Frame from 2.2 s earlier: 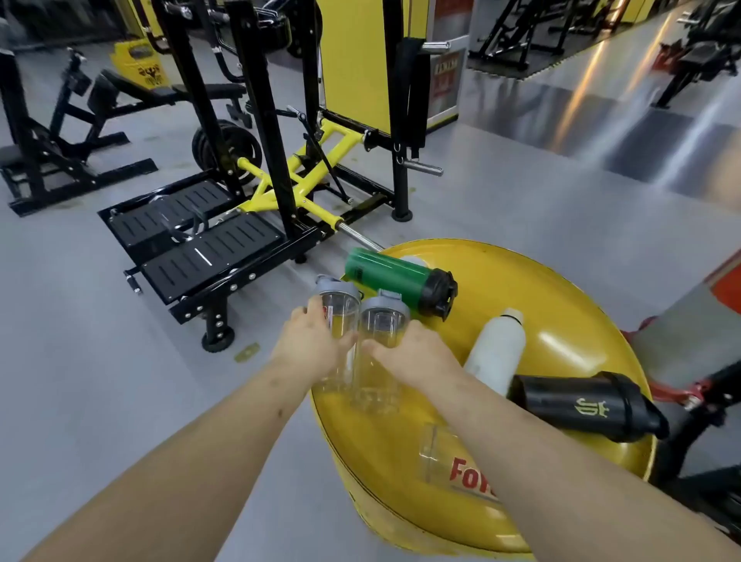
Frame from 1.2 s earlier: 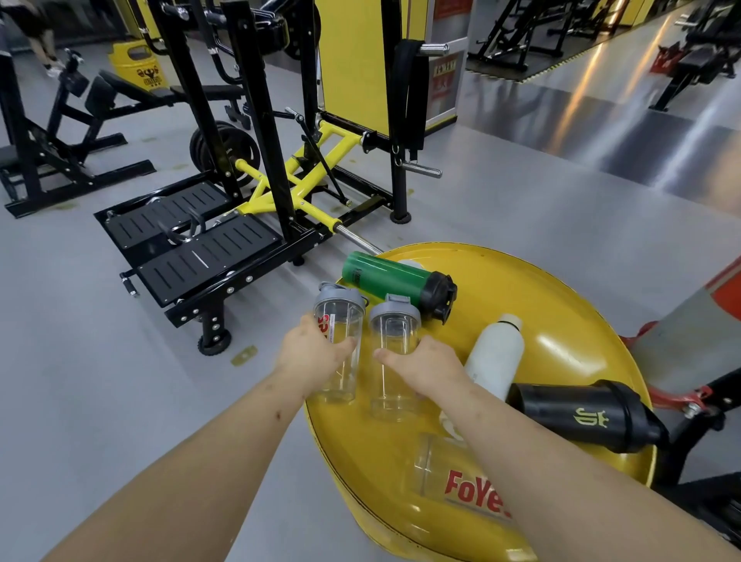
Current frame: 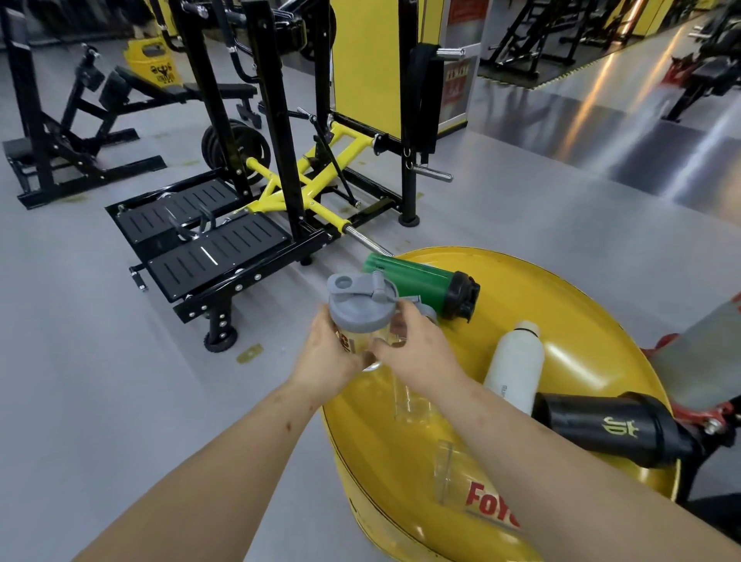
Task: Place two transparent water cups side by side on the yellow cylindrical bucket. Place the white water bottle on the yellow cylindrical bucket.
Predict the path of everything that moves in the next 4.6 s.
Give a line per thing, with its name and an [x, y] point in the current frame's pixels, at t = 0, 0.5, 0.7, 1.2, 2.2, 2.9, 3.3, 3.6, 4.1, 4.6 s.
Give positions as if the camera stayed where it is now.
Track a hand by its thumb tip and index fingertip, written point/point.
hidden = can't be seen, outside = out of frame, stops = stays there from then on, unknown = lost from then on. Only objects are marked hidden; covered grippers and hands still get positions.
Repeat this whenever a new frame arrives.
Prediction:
clear shaker cup with gray lid: [413, 365] [413, 360] [415, 359] [440, 347] [461, 334] stops
white water bottle: [513, 373] [513, 373] [513, 373] [513, 373] [513, 373] [524, 392] [525, 387] [525, 377] [551, 331] [566, 333]
left hand: [380, 354]/[350, 312] [362, 369]/[341, 386] [398, 374]/[380, 381] [443, 368]/[414, 357] [447, 371]/[428, 325] [514, 415]/[475, 387] [530, 425]/[491, 411] [533, 413]/[502, 400] [548, 389]/[510, 342] [551, 377]/[520, 337]
right hand: [372, 339]/[385, 303] [411, 327]/[422, 306] [407, 341]/[433, 333] [431, 346]/[459, 327] [454, 368]/[472, 315] [538, 361]/[548, 345] [514, 362]/[543, 368] [515, 351]/[544, 358] [542, 323]/[569, 291] [560, 354]/[585, 295]

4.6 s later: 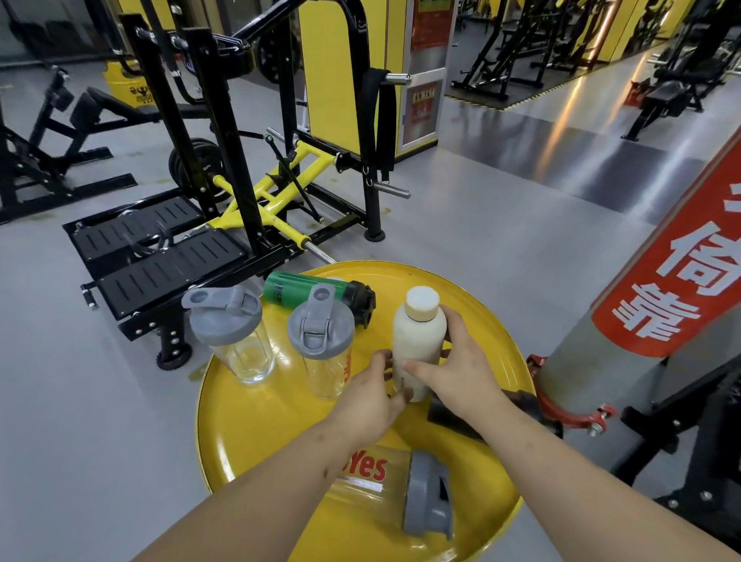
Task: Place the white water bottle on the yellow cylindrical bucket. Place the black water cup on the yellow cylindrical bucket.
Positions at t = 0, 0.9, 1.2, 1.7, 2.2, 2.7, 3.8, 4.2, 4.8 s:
black shaker cup: [492, 415] [492, 415] [478, 411] [501, 421] [513, 415] [515, 385] [453, 306] [442, 299] [431, 292]
left hand: [412, 385]/[393, 347] [407, 420]/[390, 413] [419, 425]/[407, 412] [456, 440]/[472, 373] [484, 432]/[485, 376] [496, 402]/[488, 362] [473, 400]/[468, 378] [471, 403]/[466, 395] [470, 402]/[469, 404]
right hand: [405, 362]/[431, 305] [443, 419]/[449, 353] [462, 432]/[465, 391] [473, 371]/[506, 388] [525, 393]/[512, 407] [499, 423]/[518, 363] [439, 333]/[452, 301] [429, 327]/[443, 295] [427, 324]/[434, 291]

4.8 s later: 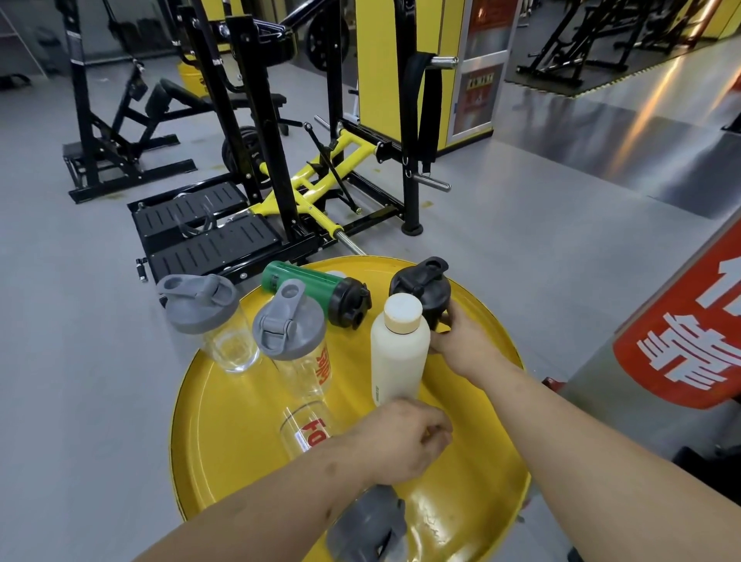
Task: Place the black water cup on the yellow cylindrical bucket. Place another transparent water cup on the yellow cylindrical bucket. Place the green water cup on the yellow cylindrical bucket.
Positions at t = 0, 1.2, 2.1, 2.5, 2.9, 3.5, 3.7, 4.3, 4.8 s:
black shaker cup: [420, 298] [398, 302] stops
clear FoYes shaker cup with gray lid: [336, 481] [330, 469] [248, 459] [237, 446] [201, 430] [70, 313] [111, 287] [204, 241] [234, 257]
left hand: [447, 427]/[448, 428] [290, 539]/[330, 436] [242, 517]/[266, 410] [226, 509]/[253, 400] [205, 481]/[233, 384] [80, 355]/[106, 319] [120, 331]/[133, 299] [225, 275]/[229, 242] [245, 293]/[252, 254]
right hand: [417, 332]/[432, 296] [383, 494]/[366, 496] [238, 507]/[267, 417] [254, 501]/[258, 430] [258, 338]/[264, 358] [322, 248]/[333, 251] [331, 269]/[345, 264] [316, 316]/[339, 281] [320, 311]/[343, 286]

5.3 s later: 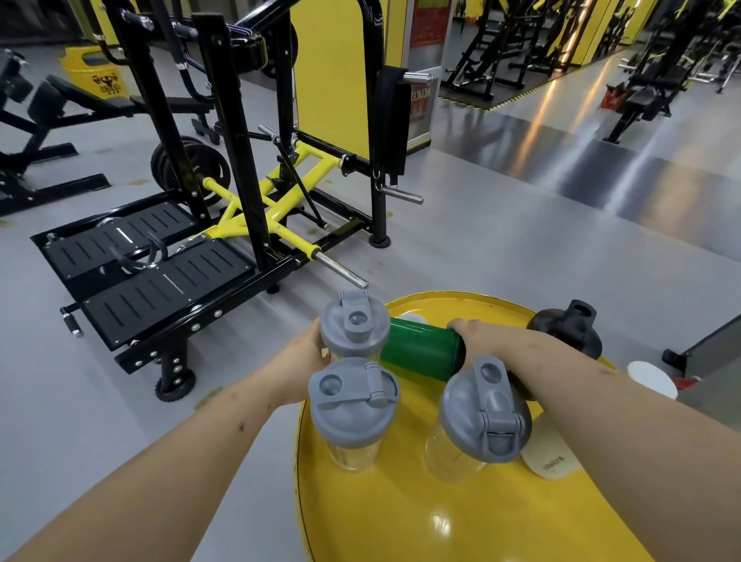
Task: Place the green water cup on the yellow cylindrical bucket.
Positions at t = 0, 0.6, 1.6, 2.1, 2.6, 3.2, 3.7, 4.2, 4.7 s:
black shaker cup: [553, 345] [553, 345] [553, 345] [553, 345] [553, 345] [553, 345] [563, 357] stops
clear FoYes shaker cup with gray lid: [354, 337] [361, 320] stops
green shaker cup with black lid: [430, 350] [438, 332] [478, 333] [480, 329] [456, 324] stops
left hand: [346, 362]/[343, 308] [283, 320]/[315, 286] [464, 301]/[456, 279] [468, 314]/[464, 284] [440, 307]/[445, 285] [431, 310]/[430, 276] [443, 305]/[438, 268] [441, 317]/[438, 284] [442, 313]/[437, 279]
right hand: [458, 368]/[452, 337] [460, 359]/[462, 312] [466, 336]/[465, 260] [496, 358]/[489, 262] [470, 349]/[474, 261] [525, 302]/[522, 251] [571, 366]/[563, 302] [563, 360]/[559, 309] [555, 352]/[557, 297]

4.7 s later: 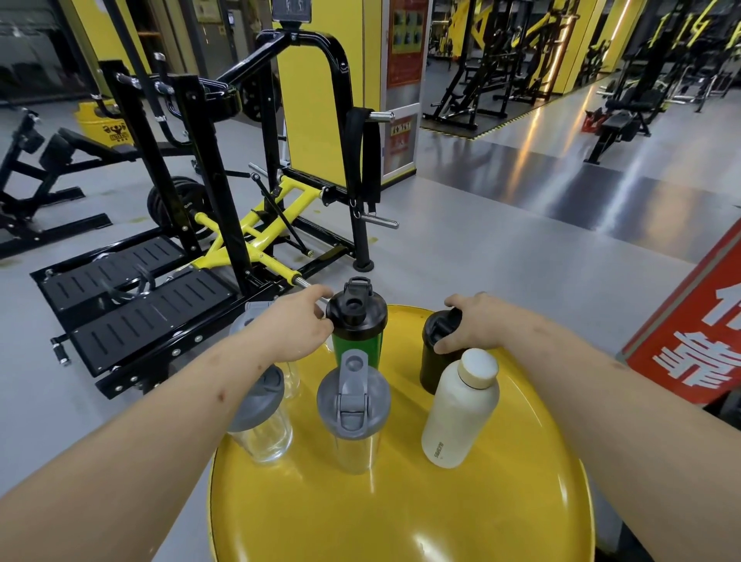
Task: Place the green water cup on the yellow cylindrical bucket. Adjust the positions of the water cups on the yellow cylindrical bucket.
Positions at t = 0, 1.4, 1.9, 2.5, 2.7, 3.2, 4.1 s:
clear shaker cup with gray lid: [261, 415] [261, 415] [261, 415] [261, 415] [261, 415] [259, 409] [246, 417]
clear FoYes shaker cup with gray lid: [257, 326] [270, 331] stops
left hand: [328, 317]/[332, 289] [251, 315]/[260, 301] [246, 305]/[257, 300] [212, 317]/[220, 304] [191, 399]/[209, 372] [235, 443]/[240, 400] [263, 524]/[259, 519]
right hand: [432, 348]/[448, 302] [264, 310]/[280, 303] [254, 306]/[273, 306] [280, 284]/[302, 269] [279, 346]/[287, 328] [255, 458]/[287, 412] [328, 489]/[340, 497]

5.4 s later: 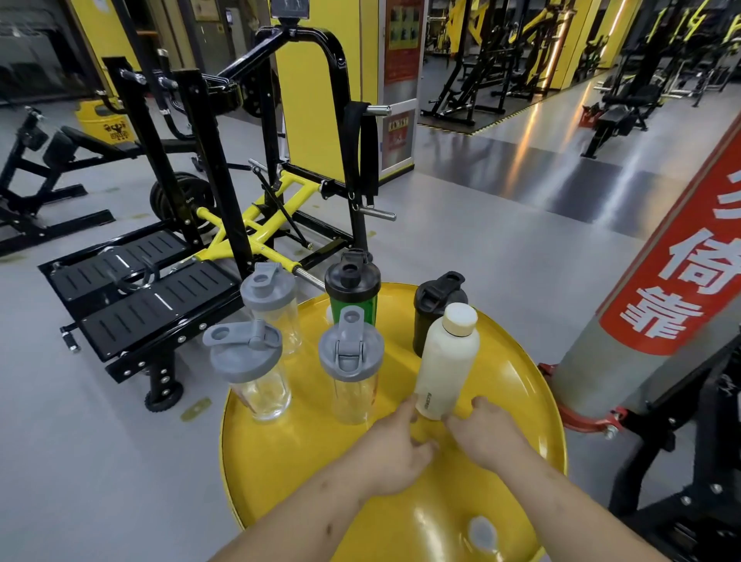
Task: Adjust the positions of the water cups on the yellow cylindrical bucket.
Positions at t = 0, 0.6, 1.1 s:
left hand: [438, 441]/[423, 393] [448, 426]/[424, 371] [436, 424]/[426, 390]
right hand: [446, 411]/[471, 412] [444, 392]/[460, 367] [444, 402]/[460, 395]

